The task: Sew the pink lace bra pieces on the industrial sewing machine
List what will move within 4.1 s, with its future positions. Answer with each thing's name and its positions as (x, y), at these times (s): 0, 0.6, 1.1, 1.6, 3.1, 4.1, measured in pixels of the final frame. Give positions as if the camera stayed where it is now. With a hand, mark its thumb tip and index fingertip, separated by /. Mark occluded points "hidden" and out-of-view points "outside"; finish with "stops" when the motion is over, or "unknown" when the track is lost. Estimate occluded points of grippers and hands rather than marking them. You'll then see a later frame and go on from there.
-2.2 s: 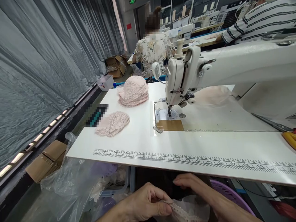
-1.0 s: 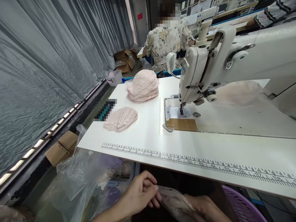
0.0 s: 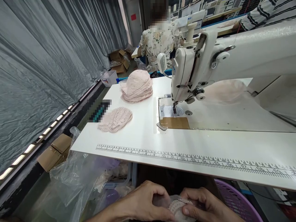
pink lace and sheer mesh bra piece: (179, 209) (180, 209) (180, 213) (177, 216) (178, 213) (176, 215)
left hand: outside/(169, 209) (173, 216)/(172, 210) outside/(173, 212) (170, 205)/(174, 215) (168, 216)/(175, 213) outside/(172, 213)
right hand: (178, 206)/(184, 217) (185, 206)/(189, 216) (186, 208)/(192, 220) (184, 221)/outside (185, 212)/outside (181, 215)/outside

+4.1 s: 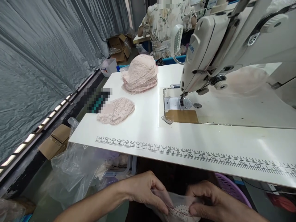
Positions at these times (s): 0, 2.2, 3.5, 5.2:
pink lace and sheer mesh bra piece: (179, 209) (173, 204) (176, 208) (183, 213)
left hand: outside/(175, 207) (162, 199)/(166, 203) outside/(170, 214) (176, 221)/(178, 215)

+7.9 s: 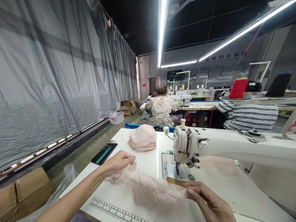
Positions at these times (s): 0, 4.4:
pink lace and sheer mesh bra piece: (157, 192) (207, 205)
pink lace bra cup piece: (123, 173) (135, 171)
left hand: (139, 154)/(132, 166) (190, 201)/(184, 201)
right hand: (189, 186)/(188, 194) (212, 184)/(212, 184)

